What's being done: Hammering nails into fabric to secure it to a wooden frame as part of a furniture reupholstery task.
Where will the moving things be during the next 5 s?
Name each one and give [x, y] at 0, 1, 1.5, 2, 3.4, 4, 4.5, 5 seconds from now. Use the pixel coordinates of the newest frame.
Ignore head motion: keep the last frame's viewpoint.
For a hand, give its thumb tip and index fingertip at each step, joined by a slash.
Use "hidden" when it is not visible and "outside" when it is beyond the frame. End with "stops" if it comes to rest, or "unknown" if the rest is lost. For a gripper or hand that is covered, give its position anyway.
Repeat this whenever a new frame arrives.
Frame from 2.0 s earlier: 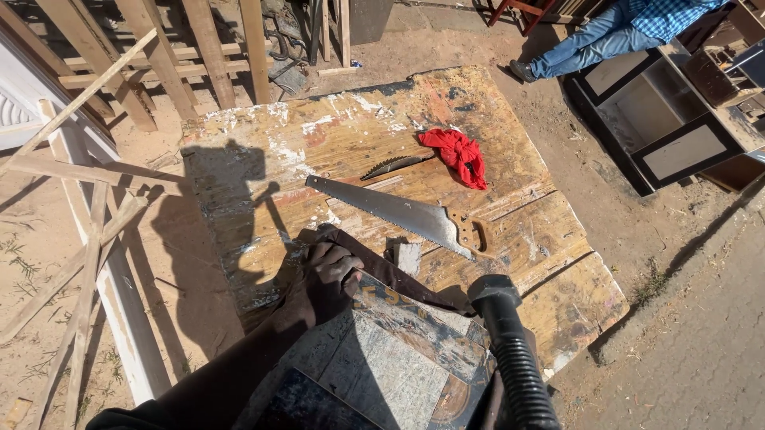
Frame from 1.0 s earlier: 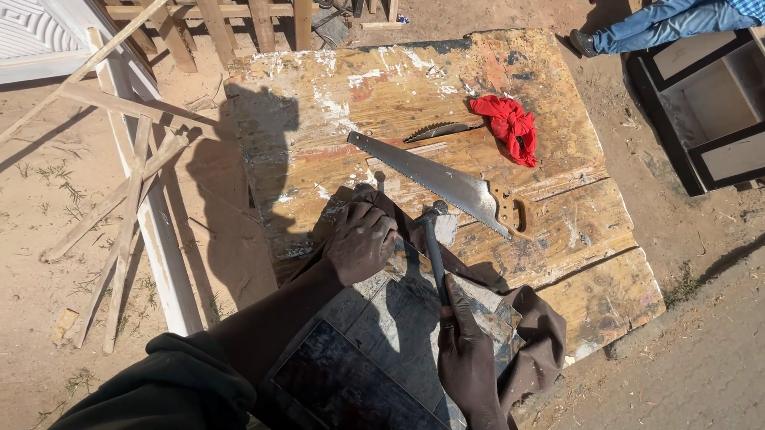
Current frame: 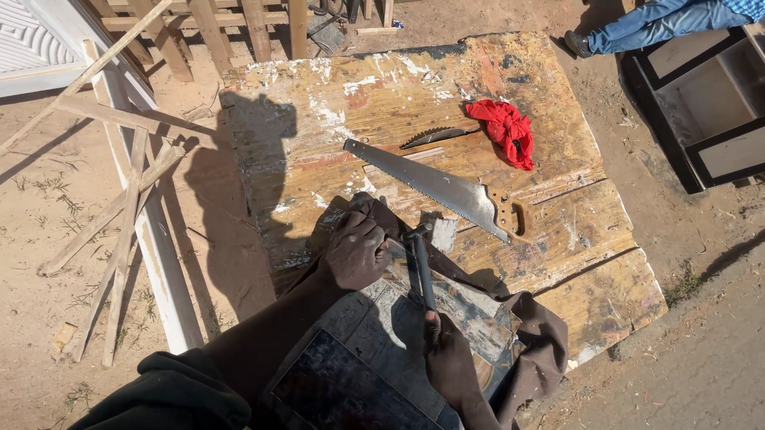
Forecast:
metal hammer with bolt head: [422, 272] [426, 301] [428, 319] [516, 269] [509, 259] stops
wooden seat panel with brown fabric: [380, 340] [399, 338] [403, 352] [421, 363] outside [395, 353] [417, 336] [415, 336]
left hand: [384, 242]/[370, 251] [388, 217]/[367, 226] [385, 233]/[363, 237] [377, 374]/[365, 362] [562, 429]/[566, 411] [544, 314]/[525, 316] [515, 313]/[512, 302] [532, 352]/[507, 348]

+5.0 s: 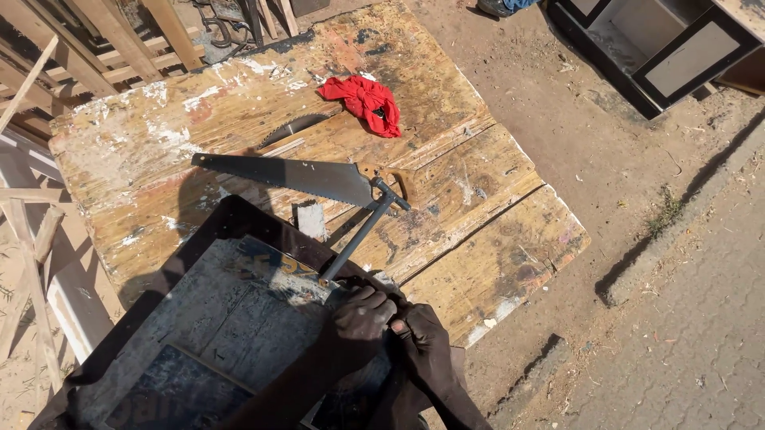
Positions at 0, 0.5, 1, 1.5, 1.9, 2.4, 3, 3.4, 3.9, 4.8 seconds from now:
metal hammer with bolt head: [363, 231] [363, 231] [363, 231] [363, 231] [363, 231] [363, 231] [363, 231] [363, 231] [359, 217] [440, 309]
wooden seat panel with brown fabric: [227, 334] [214, 363] [228, 362] [243, 356] [232, 351] [244, 344] [241, 352] [233, 351] [228, 332] [224, 339]
left hand: [397, 320]/[381, 322] [379, 308]/[385, 297] [365, 285]/[374, 276] [385, 286]/[386, 278] [387, 283]/[381, 284] [384, 273]/[380, 274] [381, 282]/[376, 295] [386, 309]/[381, 306] [384, 336]/[386, 308] [365, 314]/[383, 315]
right hand: [395, 322]/[408, 340] [414, 290]/[396, 313] [407, 309]/[410, 296] [392, 310]/[394, 297] [395, 292]/[398, 284] [392, 283]/[394, 280] [393, 295]/[391, 297] [394, 312]/[393, 309] [339, 237]/[339, 227] [450, 361]/[418, 373]

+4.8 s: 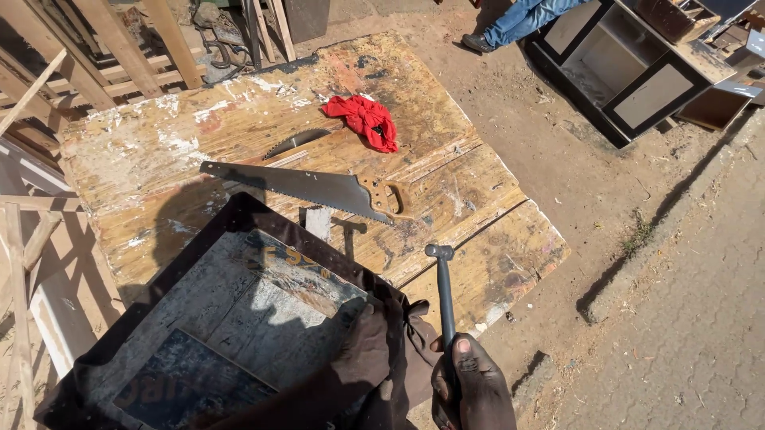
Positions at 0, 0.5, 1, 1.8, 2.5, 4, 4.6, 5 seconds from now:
metal hammer with bolt head: [446, 299] hidden hidden [422, 316] [443, 333] [443, 261] [440, 269] [440, 269]
wooden seat panel with brown fabric: [239, 328] [239, 326] [238, 330] [235, 326] [237, 329] [251, 342] stops
left hand: [372, 309]/[390, 309] [373, 321]/[385, 299] [386, 316]/[394, 300] [388, 335]/[400, 309] [396, 317]/[386, 295] [396, 304]/[392, 307] [390, 275]/[397, 277] [400, 285]/[407, 287]

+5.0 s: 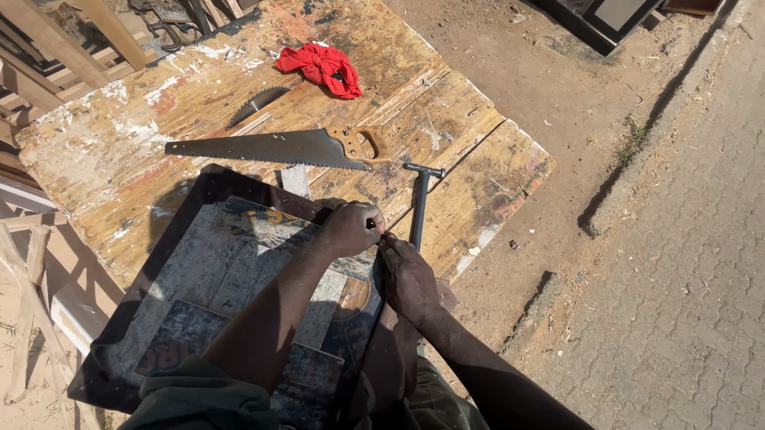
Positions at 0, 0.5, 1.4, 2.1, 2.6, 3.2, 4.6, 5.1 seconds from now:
metal hammer with bolt head: [420, 207] [420, 207] [420, 207] [420, 207] [420, 207] [420, 207] [421, 206] [430, 262]
wooden seat panel with brown fabric: [239, 305] [248, 287] [274, 281] [275, 281] [276, 277] [268, 287] [255, 295] [247, 295]
left hand: [374, 224]/[381, 225] [389, 205]/[387, 205] [390, 209]/[385, 209] [388, 219]/[388, 211] [408, 206]/[401, 209] [367, 210]/[376, 208] [383, 240]/[386, 238] [365, 236]/[382, 241]
right hand: [384, 262]/[377, 242] [387, 264]/[381, 243] [392, 259]/[390, 241] [396, 255]/[394, 240] [396, 259]/[394, 241] [391, 257]/[389, 241] [414, 241]/[431, 243] [442, 292]/[446, 328]

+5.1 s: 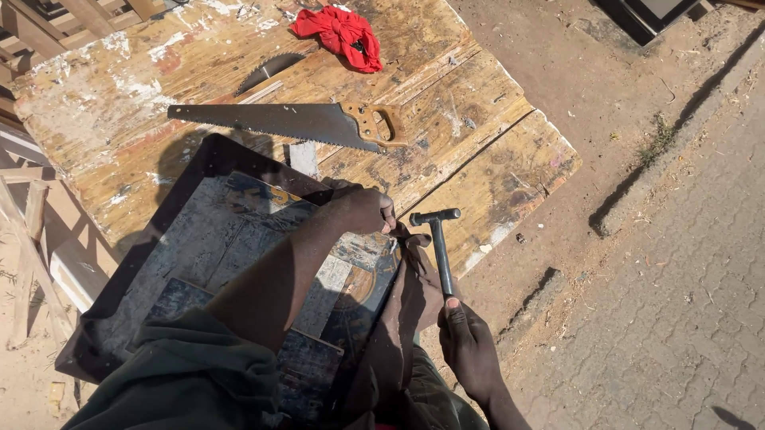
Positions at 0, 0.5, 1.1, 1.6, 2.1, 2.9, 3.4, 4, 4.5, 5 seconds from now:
metal hammer with bolt head: [441, 257] [416, 267] [409, 258] [443, 255] [431, 235] [460, 217] [464, 228] [469, 242] [403, 238] [400, 227]
wooden seat panel with brown fabric: [245, 275] [241, 279] [240, 276] [238, 280] [250, 286] [238, 278] [231, 273] [230, 284] [228, 279] [225, 275]
left hand: [375, 223]/[392, 229] [372, 221]/[387, 228] [365, 218]/[386, 214] [381, 218]/[379, 212] [361, 216]/[367, 207] [361, 242]/[365, 218] [359, 245]/[359, 217] [347, 230]/[352, 219] [361, 242]/[358, 219] [357, 241]/[355, 220]
right hand: [453, 293]/[454, 332] [429, 304]/[428, 334] [418, 297]/[413, 314] [436, 309]/[429, 317] [414, 288]/[427, 309] [452, 281]/[429, 287] unknown

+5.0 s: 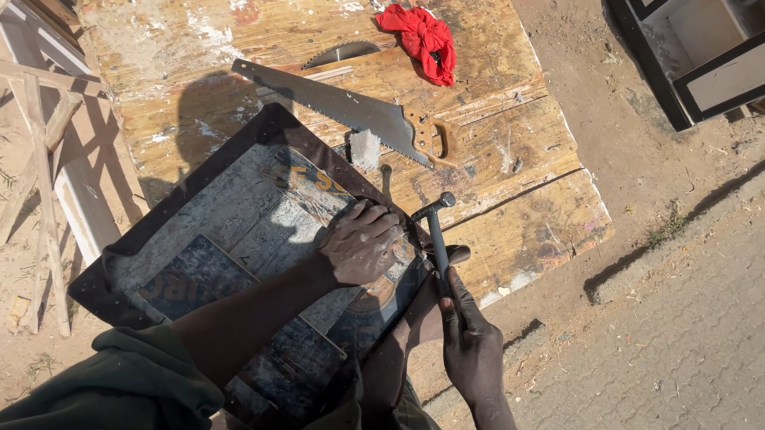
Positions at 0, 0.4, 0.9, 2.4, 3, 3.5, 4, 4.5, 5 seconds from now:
metal hammer with bolt head: [439, 248] [461, 255] [430, 258] [493, 215] [493, 215] [493, 215] [493, 215] [493, 215] hidden
wooden seat panel with brown fabric: [257, 251] [262, 252] [261, 250] [308, 313] [343, 364] [352, 352] [362, 386] [300, 401] [242, 419]
left hand: [396, 252]/[397, 230] [398, 249]/[403, 229] [399, 250]/[401, 230] outside outside/[387, 422] outside outside outside outside
right hand: [447, 304]/[453, 272] [463, 301]/[441, 315] [444, 297]/[446, 348] [453, 317]/[453, 299] [500, 336]/[482, 324] [528, 294]/[514, 289] [390, 414]/[360, 382] outside outside

